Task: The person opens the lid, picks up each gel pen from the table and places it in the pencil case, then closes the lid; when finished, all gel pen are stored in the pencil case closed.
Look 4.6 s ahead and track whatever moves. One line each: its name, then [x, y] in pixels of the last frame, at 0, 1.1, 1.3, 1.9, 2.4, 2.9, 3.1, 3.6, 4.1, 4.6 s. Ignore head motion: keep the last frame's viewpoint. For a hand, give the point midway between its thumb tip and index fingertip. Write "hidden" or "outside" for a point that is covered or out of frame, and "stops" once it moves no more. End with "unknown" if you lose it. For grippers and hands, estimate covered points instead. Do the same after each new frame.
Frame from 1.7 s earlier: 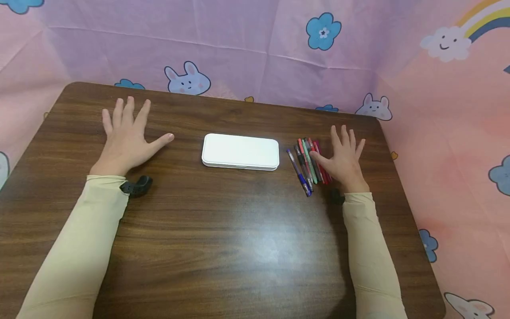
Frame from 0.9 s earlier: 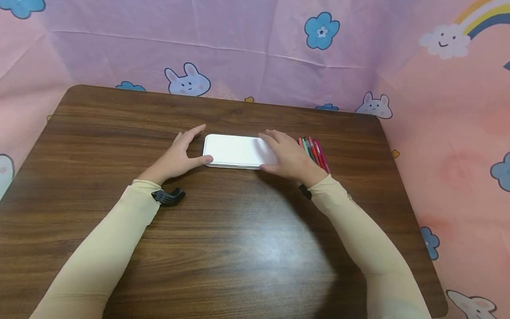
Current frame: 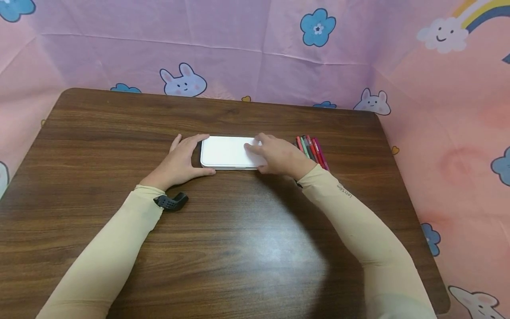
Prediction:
white plastic pencil case with hinged lid: [237, 152] [236, 151] [237, 151] [238, 150] [239, 143] [238, 139] stops
right hand: [244, 158] [242, 159] [242, 156] [246, 154] [257, 126] [262, 109] [261, 116] [269, 116] [318, 158] [322, 166]

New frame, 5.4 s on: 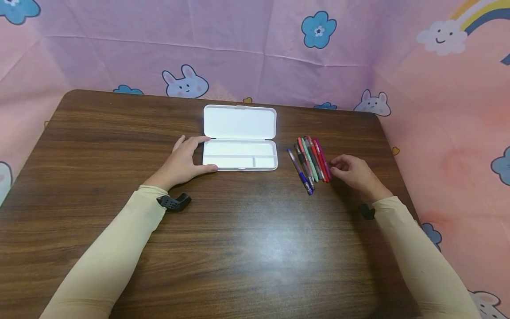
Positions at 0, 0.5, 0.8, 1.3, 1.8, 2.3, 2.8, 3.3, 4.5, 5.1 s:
magenta gel pen: [324, 159] [325, 158] [326, 158] [336, 156] [313, 139] [239, 146] [233, 151] stops
right hand: [323, 167] [322, 167] [323, 168] [336, 167] [319, 149] [250, 148] [240, 151] [240, 151] [316, 166] [316, 165]

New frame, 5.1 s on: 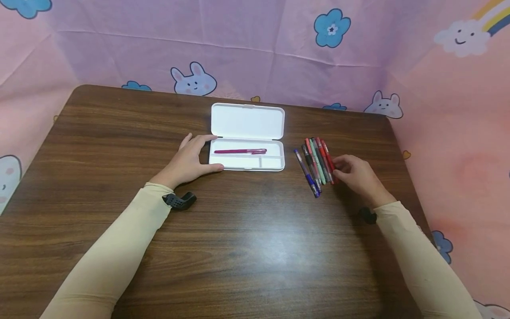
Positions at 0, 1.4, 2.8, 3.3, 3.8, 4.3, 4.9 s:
solid red gel pen: [329, 159] [335, 158] [266, 140] [241, 144] [240, 150] stops
right hand: [324, 167] [334, 170] [278, 145] [249, 144] [247, 147] [254, 145] [322, 160]

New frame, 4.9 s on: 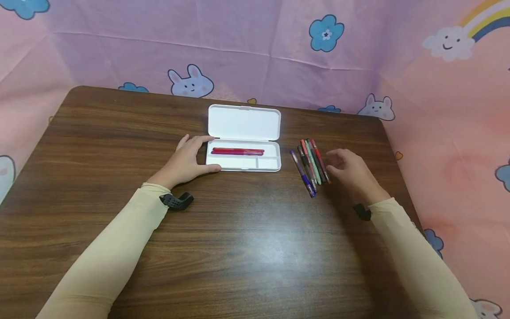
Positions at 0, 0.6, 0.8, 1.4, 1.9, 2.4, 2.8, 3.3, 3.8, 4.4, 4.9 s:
clear gel pen with red grip: [320, 160] [324, 158] [324, 158] [324, 159] [329, 150] [274, 130] [239, 142] [237, 146] stops
right hand: [318, 161] [323, 172] [326, 171] [327, 170] [330, 163] [282, 142] [248, 145] [243, 146] [241, 149] [283, 144] [311, 168]

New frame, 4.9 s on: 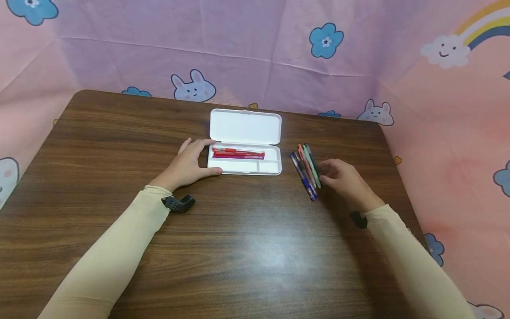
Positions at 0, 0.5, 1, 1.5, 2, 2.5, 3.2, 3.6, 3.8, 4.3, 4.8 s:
dark gray gel pen with clear cap: [315, 163] [315, 163] [316, 163] [320, 164] [319, 162] [319, 161] [319, 146] [256, 141] [240, 145] stops
right hand: [311, 171] [311, 173] [315, 173] [322, 174] [322, 172] [322, 170] [323, 158] [269, 147] [253, 146] [247, 147] [261, 144]

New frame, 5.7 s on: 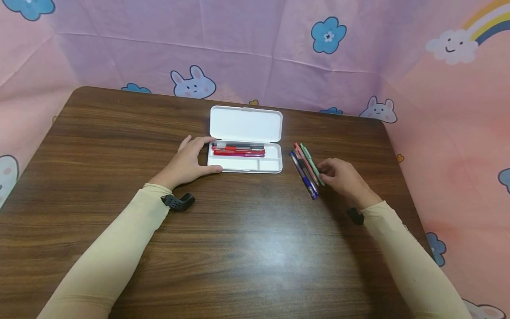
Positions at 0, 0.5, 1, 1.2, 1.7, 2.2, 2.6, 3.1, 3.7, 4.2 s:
mint green gel pen: [312, 163] [312, 163] [310, 163] [309, 164] [307, 164] [308, 164] [305, 150] [240, 149] stops
right hand: [311, 172] [310, 174] [310, 174] [309, 175] [309, 175] [313, 174] [310, 162] [251, 151] [248, 150] [286, 158]

